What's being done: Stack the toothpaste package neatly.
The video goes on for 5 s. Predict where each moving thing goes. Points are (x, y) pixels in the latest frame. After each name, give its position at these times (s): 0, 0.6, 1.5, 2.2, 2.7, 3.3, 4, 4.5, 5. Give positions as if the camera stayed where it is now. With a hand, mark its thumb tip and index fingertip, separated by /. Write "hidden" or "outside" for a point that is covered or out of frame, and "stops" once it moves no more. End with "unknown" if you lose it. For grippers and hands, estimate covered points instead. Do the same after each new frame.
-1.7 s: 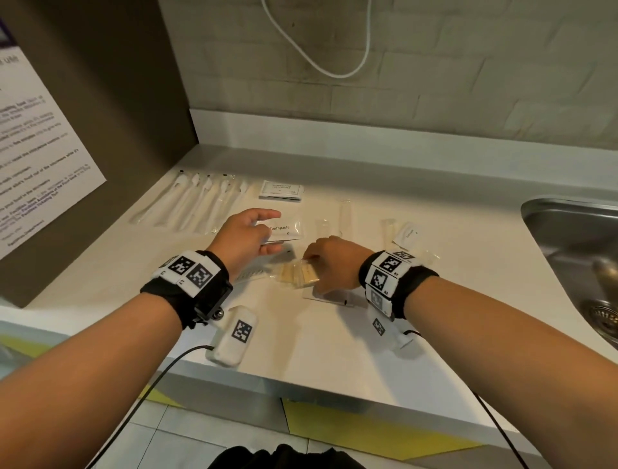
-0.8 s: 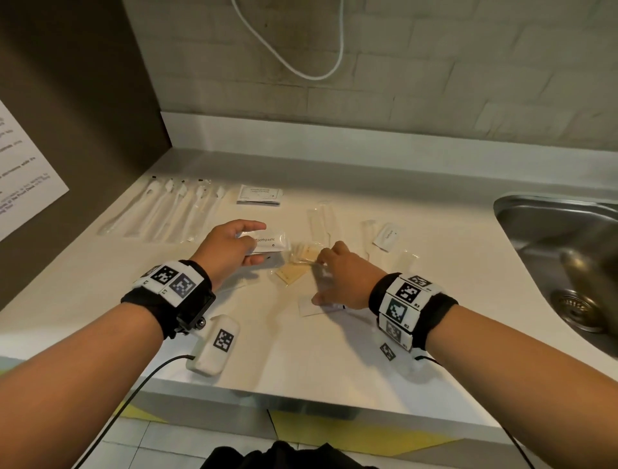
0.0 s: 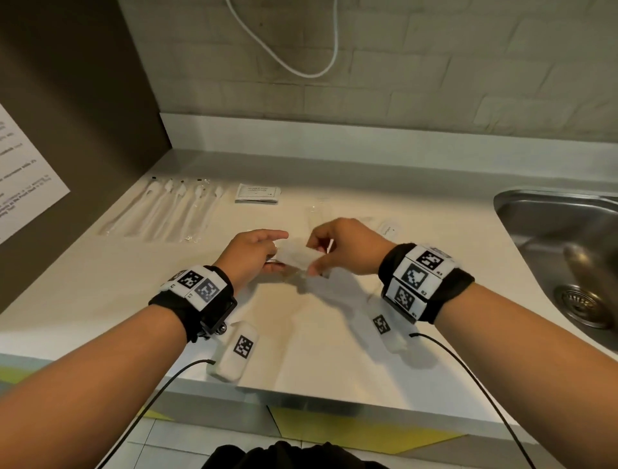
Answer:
white toothpaste sachet stack: (277, 255) (307, 236) (304, 203) (265, 198) (230, 188) (235, 190) (219, 194) (236, 202) (250, 209)
white toothpaste sachet: (388, 230) (388, 230) (328, 194) hidden hidden hidden hidden hidden hidden
left hand: (271, 251)/(290, 239) (302, 217)/(312, 206) (303, 187)/(316, 181) (251, 195)/(264, 177) (231, 199)/(235, 175) (229, 199)/(238, 188) (211, 205)/(219, 188) (238, 218)/(242, 201) (248, 222)/(253, 201)
right hand: (308, 272)/(310, 256) (354, 205)/(362, 208) (337, 208)/(338, 197) (277, 214)/(269, 189) (242, 205)/(243, 181) (247, 205)/(249, 193) (241, 243)/(244, 234) (238, 204)/(250, 192) (252, 220)/(257, 207)

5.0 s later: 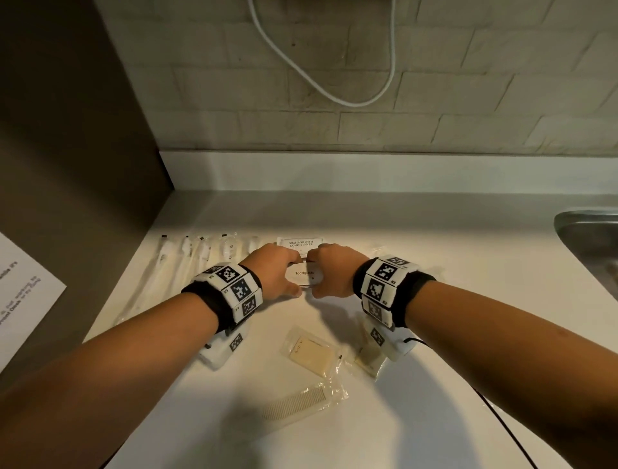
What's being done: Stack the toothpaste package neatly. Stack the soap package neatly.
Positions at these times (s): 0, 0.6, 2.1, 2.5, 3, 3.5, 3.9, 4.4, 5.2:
white toothpaste sachet stack: (302, 274) (298, 275) (295, 274) (295, 275) (294, 281) (298, 317) stops
wrapped yellow soap bar: (312, 354) (312, 354) (312, 354) (312, 354) (312, 354) (318, 367) (314, 354) (306, 317) (357, 324)
wrapped yellow soap bar: (371, 359) (371, 359) (371, 359) (371, 359) (371, 359) (362, 354) (359, 340) (333, 305) hidden
left hand: (302, 291)/(300, 260) (287, 290)/(294, 262) (282, 289)/(290, 262) (282, 287)/(290, 260) (281, 285)/(287, 257) (306, 364)/(312, 322) (303, 350)/(292, 336) (310, 314)/(310, 286) (333, 298)/(342, 287)
right hand: (310, 291)/(310, 270) (309, 293)/(311, 274) (309, 290)/(311, 274) (308, 290)/(311, 273) (326, 290)/(321, 258) (375, 360)/(366, 353) (365, 367)/(357, 339) (340, 295)/(343, 288) (385, 290)/(380, 281)

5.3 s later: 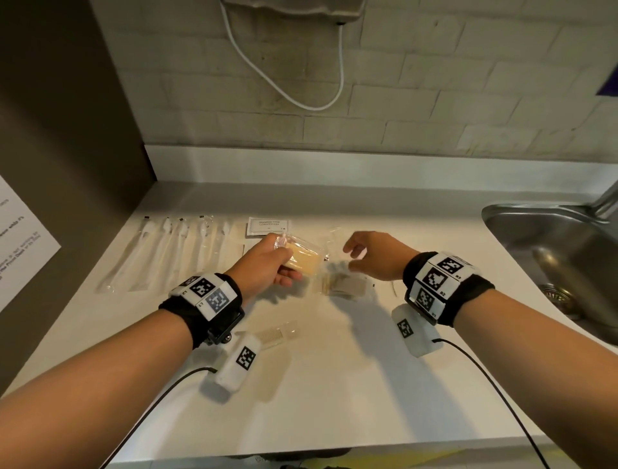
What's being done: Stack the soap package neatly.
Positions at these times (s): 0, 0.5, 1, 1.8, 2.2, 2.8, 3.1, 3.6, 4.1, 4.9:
wrapped yellow soap bar: (300, 257) (289, 257) (285, 262) (286, 259) (275, 274) (265, 295) (266, 297) (262, 275) stops
wrapped yellow soap bar: (346, 285) (328, 281) (324, 286) (294, 254) hidden hidden hidden hidden hidden hidden
left hand: (288, 251)/(296, 244) (275, 250)/(283, 244) (275, 255)/(278, 248) (288, 234)/(290, 247) (279, 287)/(274, 267) (258, 312)/(260, 286) (254, 312)/(257, 291) (249, 281)/(244, 258) (252, 275)/(247, 270) (255, 268)/(248, 267)
right hand: (346, 265)/(344, 249) (333, 300)/(328, 267) (322, 300)/(324, 275) (290, 279)/(305, 237) (279, 301)/(279, 265) (268, 316)/(269, 287) (270, 306)/(269, 294) (267, 284)/(277, 263) (269, 273)/(282, 268) (267, 268)/(283, 266)

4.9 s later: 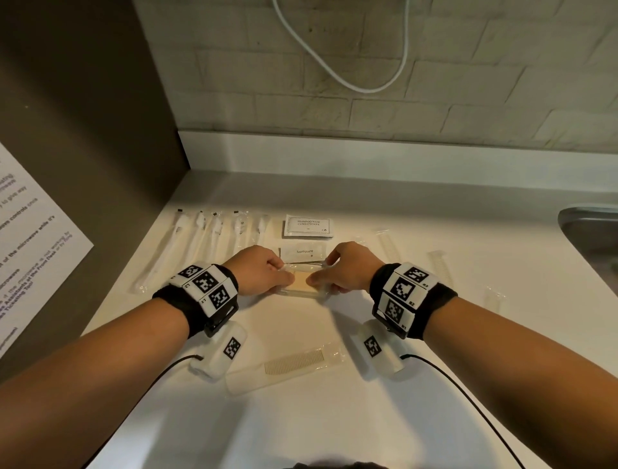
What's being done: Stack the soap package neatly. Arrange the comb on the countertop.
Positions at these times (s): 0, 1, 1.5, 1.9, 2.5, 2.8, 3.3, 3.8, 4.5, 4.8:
comb in clear wrapper: (286, 367) (286, 367) (286, 367) (286, 367) (313, 351) (312, 358) (368, 293) (401, 307) (408, 313) (403, 297)
comb in clear wrapper: hidden hidden hidden hidden (373, 286) (396, 329) (429, 313) (449, 334) (451, 330) (439, 307)
comb in clear wrapper: (493, 300) (493, 300) (493, 300) (493, 300) (493, 300) (493, 300) (489, 318) (484, 337) (465, 281) (455, 272)
left hand: (294, 276)/(286, 273) (288, 242)/(282, 248) (285, 247)/(283, 248) (290, 239)/(279, 251) (311, 370)/(305, 338) (320, 358)/(315, 353) (368, 248)/(365, 249) (410, 281)/(394, 282) (425, 294)/(410, 292) (413, 272)/(401, 277)
right hand: (308, 278)/(326, 277) (322, 255)/(327, 257) (322, 251)/(328, 257) (327, 248)/(335, 253) (391, 296)/(390, 288) (392, 331)/(400, 313) (401, 290)/(395, 285) (484, 327)/(506, 327) (490, 295)/(479, 286) (462, 299)/(464, 290)

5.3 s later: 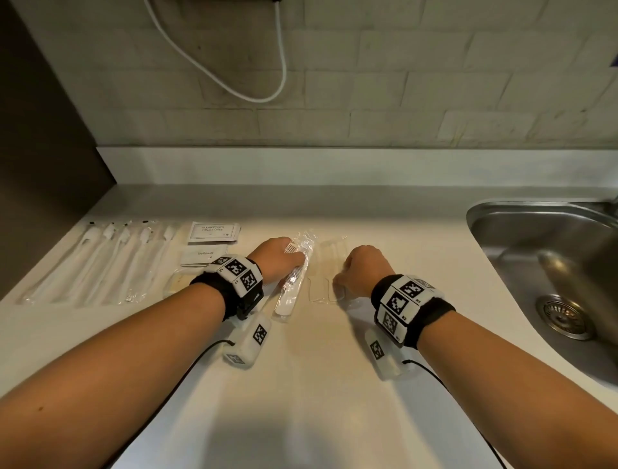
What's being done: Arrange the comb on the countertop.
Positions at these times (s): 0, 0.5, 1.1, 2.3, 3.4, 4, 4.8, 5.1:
comb in clear wrapper: (295, 275) (273, 266) (259, 264) (250, 269) (242, 264) (254, 253) stops
comb in clear wrapper: (297, 275) (284, 273) (275, 271) (268, 273) (273, 252) stops
comb in clear wrapper: (317, 273) (317, 273) (317, 273) (317, 273) (305, 258) (304, 258) (299, 249) (299, 249)
comb in clear wrapper: (331, 267) (329, 261) (327, 253) (327, 253) hidden (325, 274) (321, 271) (321, 271)
left hand: (302, 257)/(295, 260) (288, 250)/(283, 260) (271, 239)/(262, 226) (257, 294)/(247, 291) (257, 291)/(250, 291) (316, 307)/(313, 278) (310, 300)/(306, 272) (309, 302)/(306, 274)
right hand: (337, 285)/(345, 282) (301, 276)/(297, 248) (292, 286)/(281, 267) (280, 300)/(289, 289) (282, 287)/(283, 255) (327, 306)/(326, 285) (324, 298)/(324, 275) (323, 296)/(323, 276)

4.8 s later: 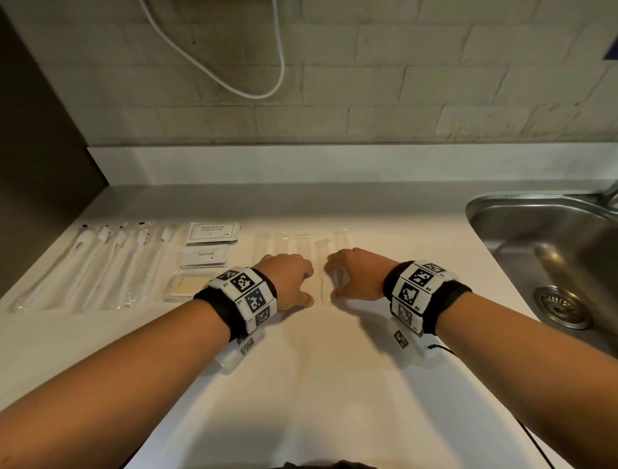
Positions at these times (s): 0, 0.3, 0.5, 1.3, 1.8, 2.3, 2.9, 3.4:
comb in clear wrapper: (282, 246) (282, 246) (282, 246) (282, 246) (282, 246) (282, 246) (284, 253) (280, 261)
comb in clear wrapper: (302, 249) (302, 249) (302, 249) (302, 249) (304, 254) (308, 259) (303, 261) (303, 261)
comb in clear wrapper: (324, 269) (324, 269) (325, 267) (330, 256) (327, 264) (328, 263) (327, 258) (327, 248)
comb in clear wrapper: (343, 244) (343, 244) (342, 242) (350, 261) (345, 247) stops
left hand: (315, 299)/(310, 270) (314, 300)/(309, 272) (321, 294)/(317, 265) (337, 294)/(335, 273) (315, 291)/(294, 285) (313, 292)/(302, 274) (297, 276)/(296, 257) (257, 283)/(245, 288)
right hand: (329, 295)/(327, 273) (329, 294)/(327, 273) (334, 285)/(333, 268) (357, 292)/(349, 276) (331, 287)/(335, 285) (331, 288)/(331, 281) (328, 282)/(321, 262) (280, 292)/(285, 280)

